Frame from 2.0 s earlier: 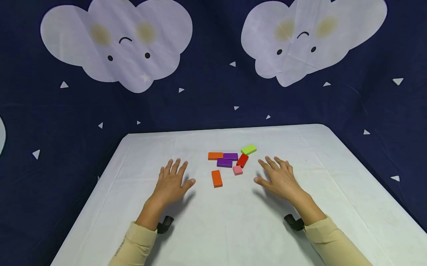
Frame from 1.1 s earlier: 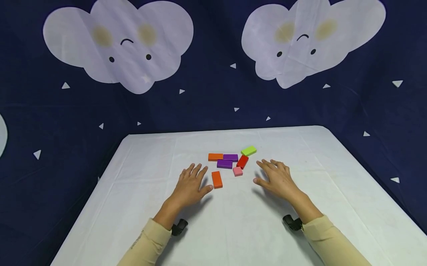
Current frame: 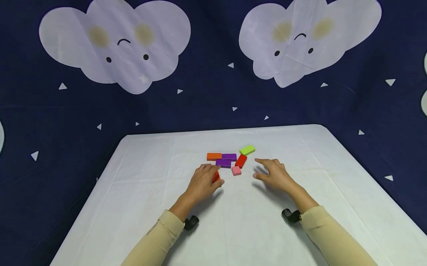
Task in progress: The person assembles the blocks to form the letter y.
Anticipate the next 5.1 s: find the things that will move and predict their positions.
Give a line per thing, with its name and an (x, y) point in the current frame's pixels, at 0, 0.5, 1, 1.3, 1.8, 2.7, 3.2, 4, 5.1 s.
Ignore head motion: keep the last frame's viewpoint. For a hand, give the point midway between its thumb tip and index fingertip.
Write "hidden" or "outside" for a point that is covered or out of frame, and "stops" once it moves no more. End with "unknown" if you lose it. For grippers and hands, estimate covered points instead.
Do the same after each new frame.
left hand: (222, 174) (226, 175) (229, 175) (229, 175) (231, 173) (234, 170) stops
right hand: (255, 168) (254, 166) (252, 163) (252, 161) (253, 155) (251, 150) (251, 148) (250, 148) (253, 152)

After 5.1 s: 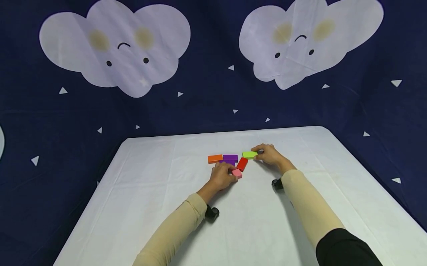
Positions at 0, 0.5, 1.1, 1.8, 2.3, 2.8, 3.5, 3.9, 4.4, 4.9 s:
small pink block: (237, 174) (236, 171) (234, 172) (232, 183) (233, 190) (234, 195) (235, 200) (237, 203) stops
lime green block: (250, 154) (250, 155) (255, 154) (255, 161) (253, 170) (252, 178) (251, 188) (250, 191) stops
left hand: (238, 174) (237, 172) (235, 172) (233, 184) (234, 192) (235, 196) (236, 203) stops
right hand: (254, 154) (255, 155) (259, 153) (259, 161) (258, 169) (256, 176) (255, 185) (254, 188) (253, 190) (253, 184)

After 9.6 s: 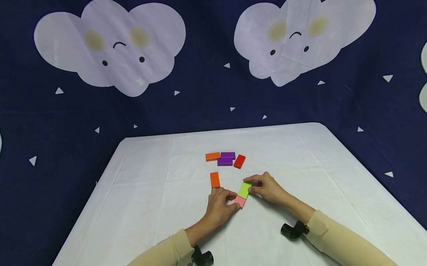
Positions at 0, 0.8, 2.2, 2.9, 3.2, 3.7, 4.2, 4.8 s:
right hand: (247, 187) (248, 187) (243, 187) (243, 187) (243, 186) (246, 179) (247, 169) (245, 160)

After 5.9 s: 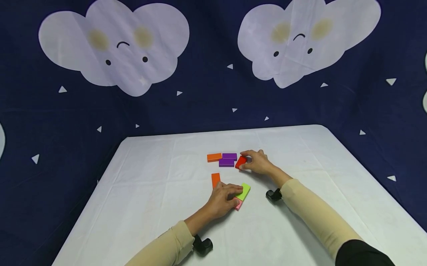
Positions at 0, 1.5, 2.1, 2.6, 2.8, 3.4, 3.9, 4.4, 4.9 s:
red block: (241, 162) (247, 163) (252, 171) (251, 176) stops
right hand: (241, 161) (246, 162) (252, 171) (252, 177) stops

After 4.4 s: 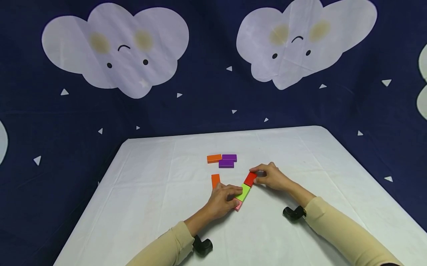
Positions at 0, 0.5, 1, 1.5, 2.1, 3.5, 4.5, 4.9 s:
left hand: (242, 197) (242, 197) (242, 197) (239, 192) (224, 182) (217, 178) stops
right hand: (253, 177) (252, 178) (253, 178) (252, 174) (249, 181) (245, 187) stops

